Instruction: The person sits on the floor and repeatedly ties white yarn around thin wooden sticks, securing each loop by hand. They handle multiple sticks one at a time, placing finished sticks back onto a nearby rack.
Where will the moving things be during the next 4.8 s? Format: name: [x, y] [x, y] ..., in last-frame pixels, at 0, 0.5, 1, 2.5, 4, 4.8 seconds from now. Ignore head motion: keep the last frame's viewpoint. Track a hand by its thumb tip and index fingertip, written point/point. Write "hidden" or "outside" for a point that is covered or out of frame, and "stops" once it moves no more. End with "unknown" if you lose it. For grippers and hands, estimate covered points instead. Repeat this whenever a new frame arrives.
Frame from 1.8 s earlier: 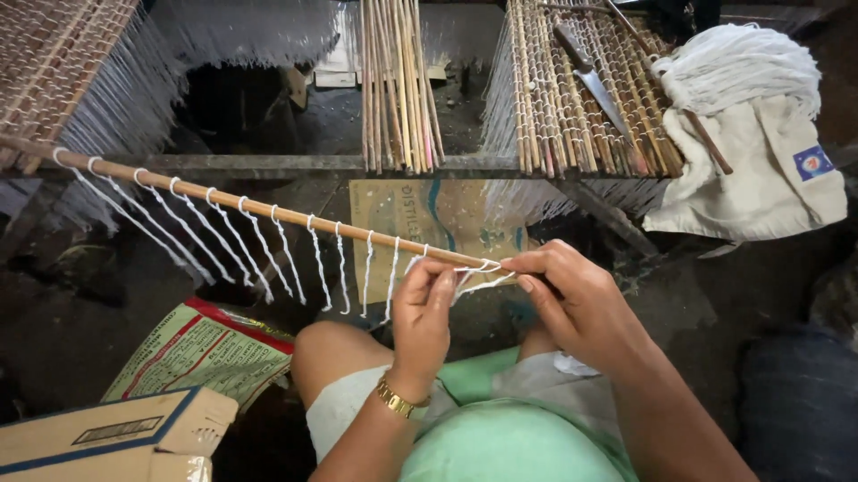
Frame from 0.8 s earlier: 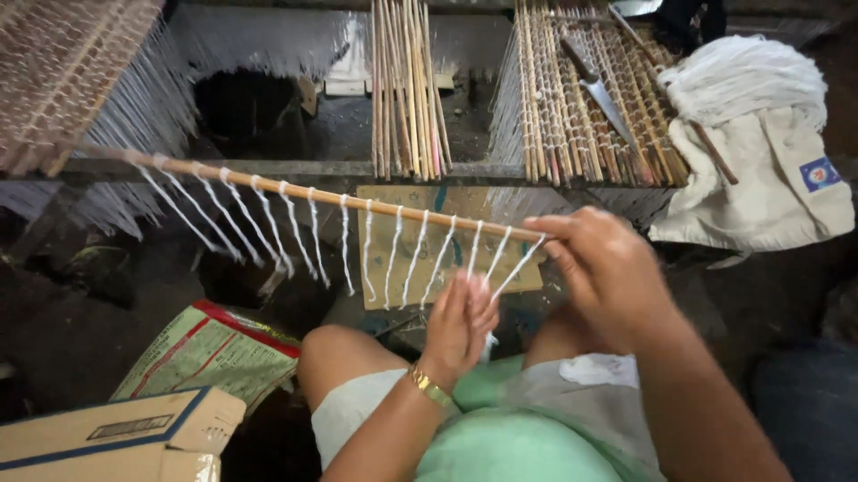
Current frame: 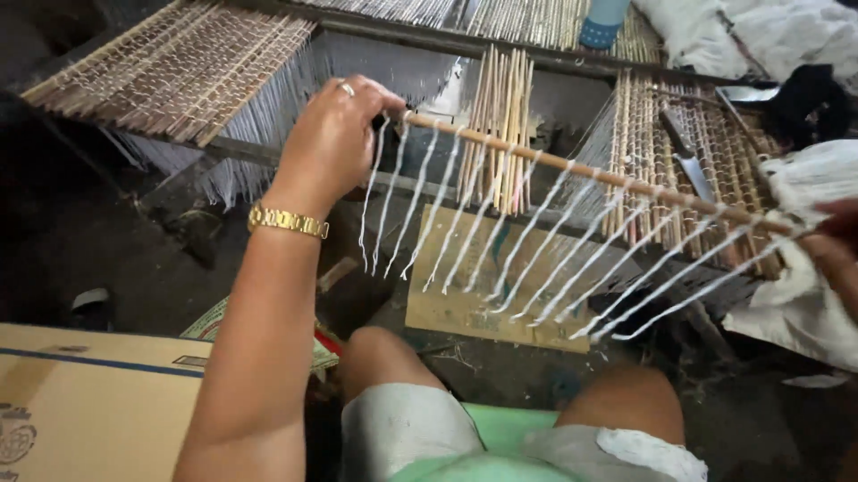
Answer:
pale wooden stick with pink tip: hidden hidden [512, 113] [512, 113] [852, 472] [854, 481]
small bundle of white yarn: [650, 453] [650, 453] [650, 453] [650, 453] [609, 455] [637, 414]

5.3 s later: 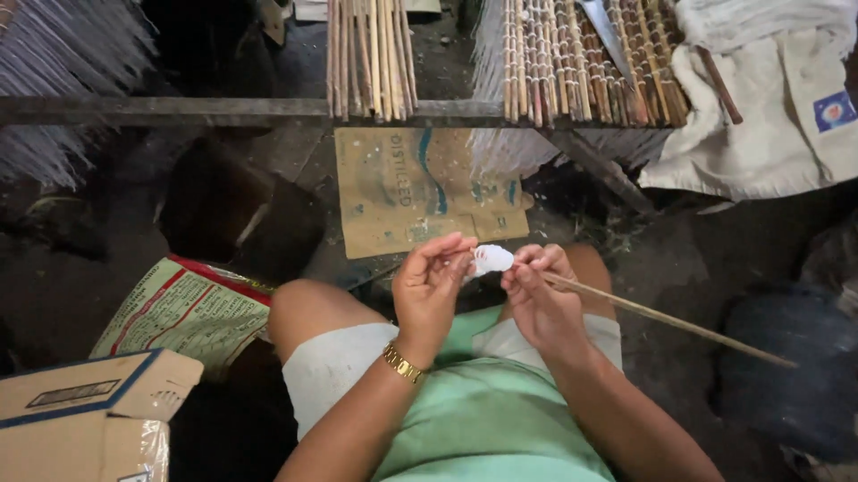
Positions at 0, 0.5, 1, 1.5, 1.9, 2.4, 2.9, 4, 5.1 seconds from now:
pale wooden stick with pink tip: [630, 307] [465, 223] [483, 309] [494, 237] [476, 237] [463, 249] [452, 249] stops
small bundle of white yarn: [492, 260] [290, 244] [459, 332] [485, 253] [473, 275] stops
left hand: [470, 257]/[459, 232] [228, 212]/[241, 197] [489, 266]/[502, 279] [416, 232]/[436, 232] [439, 244]/[447, 227] [469, 280]/[471, 267] [452, 269]/[450, 248] [448, 269]/[443, 259] [457, 266]/[454, 267]
right hand: [523, 267]/[535, 267] [683, 231]/[682, 256] [509, 242]/[495, 212] [523, 237]/[514, 221] [518, 234]/[500, 224] [498, 259]/[497, 254] [483, 257]/[490, 257] [498, 256]/[495, 259] [478, 260]/[499, 262]

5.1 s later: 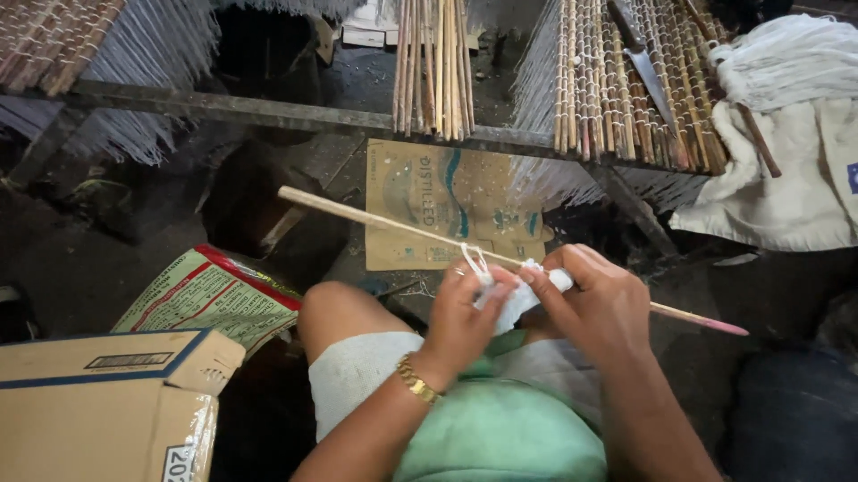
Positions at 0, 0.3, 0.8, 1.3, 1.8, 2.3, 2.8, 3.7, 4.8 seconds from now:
pale wooden stick with pink tip: [513, 264] [540, 266] [521, 257] [543, 248] [631, 172] [486, 233] [435, 229] [428, 219] [417, 218]
small bundle of white yarn: [526, 292] [527, 292] [522, 295] [518, 271] [605, 264] [515, 282] [534, 281] [519, 293] [520, 287]
left hand: [506, 280]/[502, 280] [471, 268]/[468, 247] [443, 244]/[455, 270] [359, 223]/[369, 207] [384, 252]/[400, 265] [459, 224]/[485, 231] [514, 268]/[520, 267] [483, 251]/[490, 256] [490, 260]/[487, 255]
right hand: [530, 275]/[548, 280] [540, 270]/[558, 273] [539, 270]/[555, 274] [545, 250]/[559, 254] [639, 188]/[662, 190] [565, 260]/[559, 253] [550, 270]/[557, 265] [543, 265]/[554, 267] [544, 267]/[552, 265]

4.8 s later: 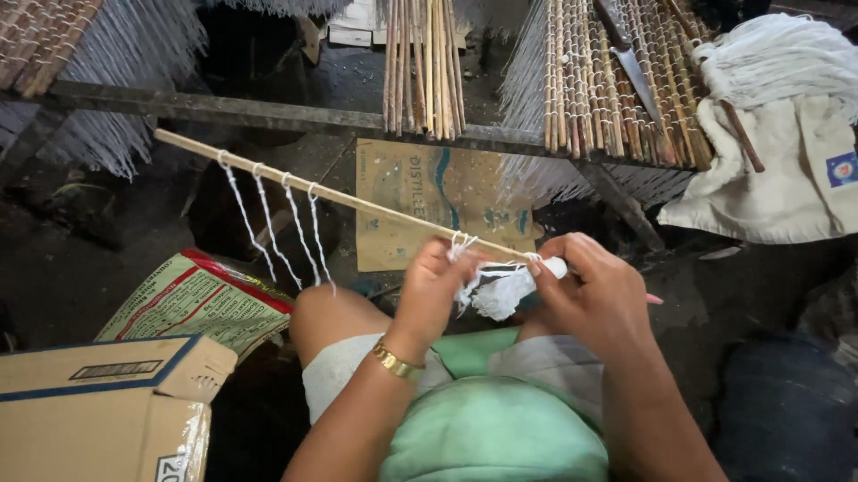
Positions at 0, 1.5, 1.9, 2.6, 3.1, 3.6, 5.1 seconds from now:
pale wooden stick with pink tip: [409, 220] [415, 211] [469, 218] [547, 207] [528, 220] [429, 221] [313, 172]
small bundle of white yarn: [513, 287] [518, 284] [525, 276] [581, 265] [569, 278] [525, 280] [530, 271]
left hand: [483, 260]/[479, 255] [423, 231]/[435, 258] [365, 217]/[374, 214] [454, 230]/[467, 204] [452, 231]/[463, 190] [510, 250]/[518, 252] [498, 255]/[512, 254]
right hand: [536, 266]/[544, 264] [536, 264]/[549, 261] [560, 249]/[569, 250] [624, 229]/[635, 227] [600, 244]/[611, 241] [547, 267]/[543, 254] [563, 254]/[547, 257]

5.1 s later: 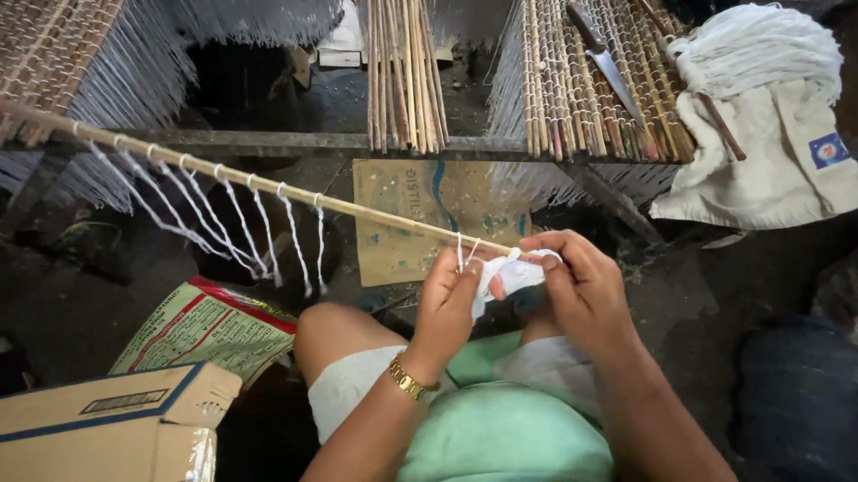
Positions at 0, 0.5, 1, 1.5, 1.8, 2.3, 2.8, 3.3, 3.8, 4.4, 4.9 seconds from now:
pale wooden stick with pink tip: [295, 194] [302, 201] [276, 205] [276, 196] [286, 205] [283, 206] [304, 204] [286, 210] [273, 211] [339, 192] [396, 129]
small bundle of white yarn: [515, 274] [507, 286] [511, 281] [519, 283] [514, 289] [510, 287] [513, 285] [513, 287] [509, 284] [514, 268] [567, 257]
left hand: [482, 260]/[495, 259] [481, 265]/[490, 269] [488, 275]/[493, 272] [511, 279]/[494, 282] [471, 268]/[475, 266] [463, 259]/[473, 267] [487, 265]/[486, 264] [467, 263]/[472, 259] [421, 251]/[433, 272] [366, 237]/[368, 217] [379, 280]/[390, 291]
right hand: [544, 255]/[530, 260] [527, 262]/[536, 263] [522, 266]/[536, 268] [526, 265]/[540, 269] [532, 263]/[549, 269] [535, 261]/[553, 266] [527, 258]/[552, 272] [538, 259]/[557, 272] [538, 258]/[548, 264] [546, 244]/[561, 250] [605, 196]/[625, 200]

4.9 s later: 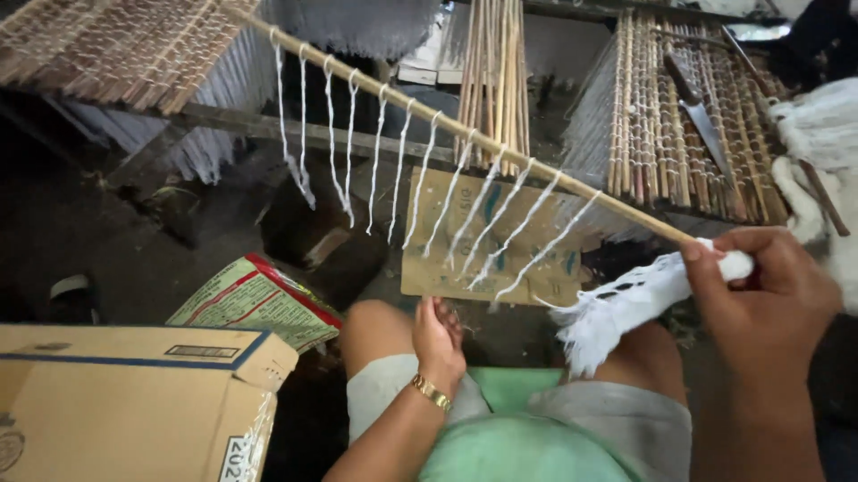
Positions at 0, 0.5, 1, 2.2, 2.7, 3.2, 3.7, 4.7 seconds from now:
pale wooden stick with pink tip: [489, 145] [474, 202] [423, 191] [373, 171] [369, 173] [339, 211] [331, 207] [361, 183]
small bundle of white yarn: [641, 297] [612, 319] [610, 301] [603, 308] [588, 314] [621, 316] [776, 456] [642, 396]
left hand: [435, 285]/[444, 298] [505, 250]/[530, 213] [583, 295]/[581, 282] [589, 307]/[593, 302] [579, 295]/[582, 281] [512, 265]/[525, 264] [497, 257]/[512, 256] [567, 308]/[574, 300]
right hand: [694, 243]/[716, 251] [649, 274]/[674, 281] [653, 268]/[634, 280] [622, 287]/[616, 289] [613, 290]/[608, 284] [717, 328]/[712, 311] [653, 377]/[641, 372] [592, 295]/[600, 287]

